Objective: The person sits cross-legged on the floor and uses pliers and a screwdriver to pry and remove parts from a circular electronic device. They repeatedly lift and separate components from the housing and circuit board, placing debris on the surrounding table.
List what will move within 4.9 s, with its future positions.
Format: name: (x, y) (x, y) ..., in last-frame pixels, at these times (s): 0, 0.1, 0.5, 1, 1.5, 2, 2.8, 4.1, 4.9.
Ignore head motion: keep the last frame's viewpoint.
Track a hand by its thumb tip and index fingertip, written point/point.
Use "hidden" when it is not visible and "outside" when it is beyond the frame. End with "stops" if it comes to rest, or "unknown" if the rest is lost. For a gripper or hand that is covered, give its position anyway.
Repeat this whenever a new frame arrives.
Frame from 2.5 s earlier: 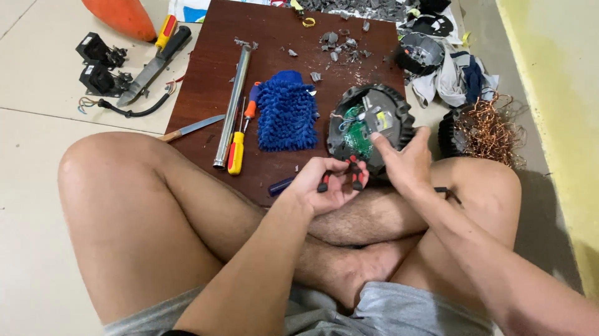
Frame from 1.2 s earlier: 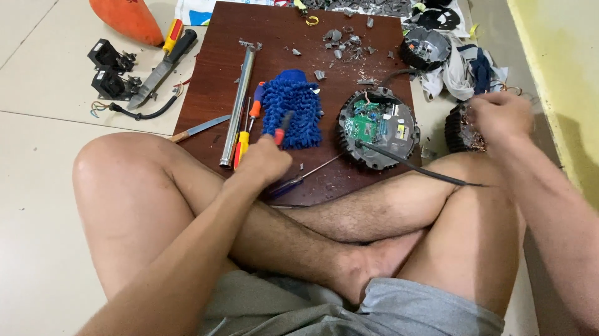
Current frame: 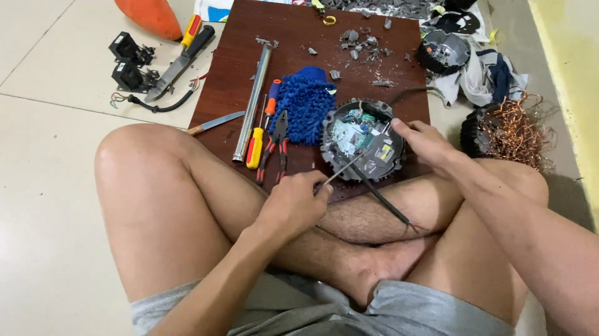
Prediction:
round black housing with green circuit board: (364, 141) (363, 142) (365, 147) (371, 149) (378, 147) (381, 147) (377, 147) (373, 143) (369, 144)
screwdriver with dark blue handle: (327, 183) (327, 183) (329, 180) (334, 178) (344, 170) (349, 166) (361, 186) (361, 177) (370, 178)
left hand: (325, 189)/(329, 187) (323, 189)/(333, 179) (320, 181)/(330, 179) (326, 180)/(335, 174) (333, 175)/(346, 171) (342, 168)/(351, 165) (367, 191)/(367, 177) (359, 178)/(362, 172) (434, 193)/(420, 185)
right hand: (389, 119)/(405, 127) (383, 123)/(400, 130) (386, 123)/(404, 134) (400, 113)/(408, 124) (408, 116)/(413, 127) (407, 116)/(410, 126) (408, 116)/(421, 127) (384, 150)/(395, 140) (398, 142)/(392, 140)

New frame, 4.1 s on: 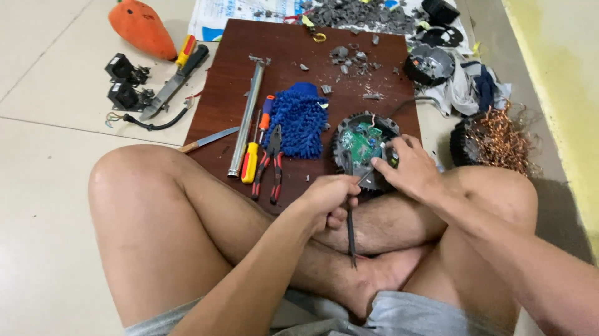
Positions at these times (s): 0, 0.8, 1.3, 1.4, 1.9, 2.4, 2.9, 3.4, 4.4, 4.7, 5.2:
screwdriver with dark blue handle: (356, 185) (365, 186) (370, 186) (370, 186) (358, 192) (355, 197) (341, 204) (353, 191) (379, 185) (374, 183) (358, 180)
left hand: (353, 187)/(356, 180) (428, 199)/(414, 191) (369, 220)/(365, 184) (367, 219)/(364, 186) (354, 225)/(348, 209) (354, 220)/(346, 208) (337, 213)/(338, 207) (344, 195)/(353, 194) (388, 202)/(381, 187) (383, 206)/(375, 189) (332, 200)/(334, 194)
right hand: (377, 158)/(388, 148) (391, 149)/(386, 148) (379, 156)/(387, 150) (379, 155)/(388, 148) (409, 125)/(407, 122) (415, 84)/(412, 87) (389, 128)/(401, 139) (395, 116)/(396, 134) (418, 122)/(418, 138) (418, 125)/(417, 142) (376, 110)/(388, 116)

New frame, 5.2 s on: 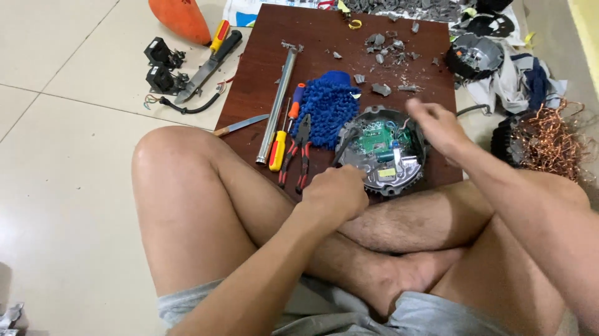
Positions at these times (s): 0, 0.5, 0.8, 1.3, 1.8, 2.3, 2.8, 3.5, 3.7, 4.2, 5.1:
round black housing with green circuit board: (381, 151) (378, 148) (384, 145) (379, 157) (385, 157) (386, 157) (392, 153) (400, 151) (392, 146) (394, 144) (390, 152)
screwdriver with dark blue handle: (395, 173) (378, 170) (365, 167) (364, 184) (367, 183) (368, 183) (372, 186) (374, 178) (364, 173) (360, 169) (362, 166)
left hand: (355, 193)/(357, 187) (364, 203)/(364, 195) (344, 196)/(348, 181) (342, 210)/(350, 206) (337, 178)/(345, 183) (356, 220)/(360, 199) (368, 212)/(373, 193) (367, 193)/(375, 184) (356, 185)/(365, 175) (354, 185)/(366, 174) (354, 177)/(360, 178)
right hand: (405, 102)/(417, 108) (419, 119)/(427, 139) (418, 105)/(430, 114) (400, 117)/(409, 130) (404, 117)/(416, 126) (410, 116)/(417, 138) (417, 110)/(426, 129) (431, 116)/(445, 126) (402, 125)/(421, 107) (394, 148)/(395, 141) (424, 111)/(433, 128)

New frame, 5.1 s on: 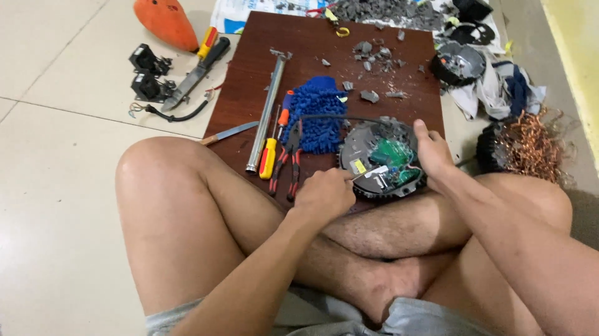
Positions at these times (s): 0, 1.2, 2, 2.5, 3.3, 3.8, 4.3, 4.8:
round black housing with green circuit board: (382, 159) (395, 153) (386, 158) (381, 160) (381, 162) (378, 164) (374, 158) (365, 158)
red and black pliers: (289, 159) (289, 159) (309, 157) (330, 130) (372, 195) (368, 185) (372, 196) (368, 194)
screwdriver with dark blue handle: (356, 177) (311, 159) (341, 168) stops
left hand: (346, 184)/(352, 184) (307, 166)/(298, 167) (297, 165)/(285, 155) (334, 145)/(345, 120) (380, 173)/(359, 179) (380, 168)/(364, 173) (373, 170)/(368, 183) (359, 165)/(365, 178)
right hand: (414, 118)/(422, 134) (441, 126)/(439, 146) (427, 123)/(429, 137) (420, 125)/(420, 141) (420, 128)/(419, 144) (413, 124)/(410, 139) (385, 120)/(398, 121) (362, 124)/(379, 118)

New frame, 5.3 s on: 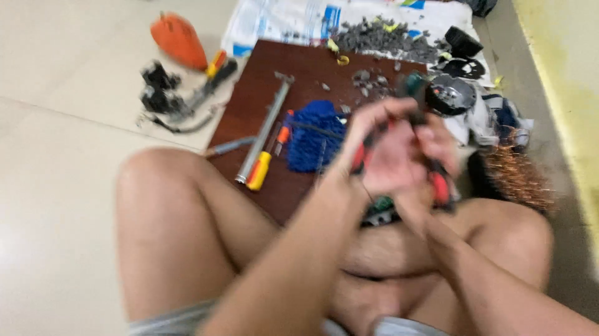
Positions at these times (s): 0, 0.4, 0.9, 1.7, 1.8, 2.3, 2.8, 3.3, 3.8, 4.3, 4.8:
round black housing with green circuit board: (373, 187) (368, 172) (368, 167) (368, 167) (368, 167) (369, 167) (399, 161) (403, 163) (398, 164) (388, 169) (389, 168)
red and black pliers: (404, 145) (350, 207) (372, 231) (303, 200) (294, 196) (270, 176) (274, 180) stops
screwdriver with dark blue handle: (319, 173) (319, 173) (319, 173) (319, 173) (319, 173) (319, 173) (312, 181) (348, 207) (358, 202) (365, 198) (347, 201)
left hand: (353, 122)/(370, 127) (350, 186)/(366, 194) (372, 220)/(389, 230) (304, 184)/(309, 189) (301, 186)/(305, 190) (304, 192)/(290, 174) (309, 188)/(308, 188) (343, 213)/(353, 207) (379, 202)/(376, 200) (370, 204)/(375, 202) (346, 211)/(353, 208)
right hand: (417, 167)/(411, 164) (406, 150)/(415, 159) (375, 184)/(371, 179) (474, 151)/(478, 149) (448, 155)/(453, 153) (395, 161)/(415, 158) (427, 140)/(434, 136) (430, 142)/(441, 137) (428, 141)/(435, 136) (422, 150)/(429, 150) (425, 146)/(432, 141)

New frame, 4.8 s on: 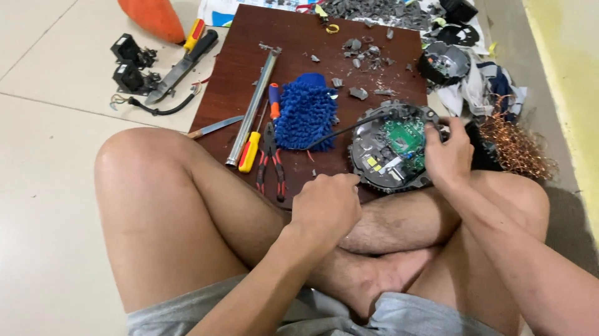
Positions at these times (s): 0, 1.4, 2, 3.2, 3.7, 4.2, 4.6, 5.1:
screwdriver with dark blue handle: (361, 178) (367, 178) hidden (322, 173) (328, 171) (328, 172) (342, 162) (355, 170)
left hand: (347, 192)/(355, 189) (359, 194)/(362, 184) (349, 178)/(351, 180) (316, 180)/(323, 170) (319, 182)/(327, 173) (316, 182)/(327, 176) (333, 171)/(337, 171) (349, 187)/(349, 177)
right hand: (430, 125)/(437, 121) (419, 133)/(424, 130) (425, 119)/(429, 111) (395, 154)/(426, 154) (412, 126)/(423, 149) (418, 131)/(433, 128) (418, 133)/(426, 129) (423, 134)/(436, 129)

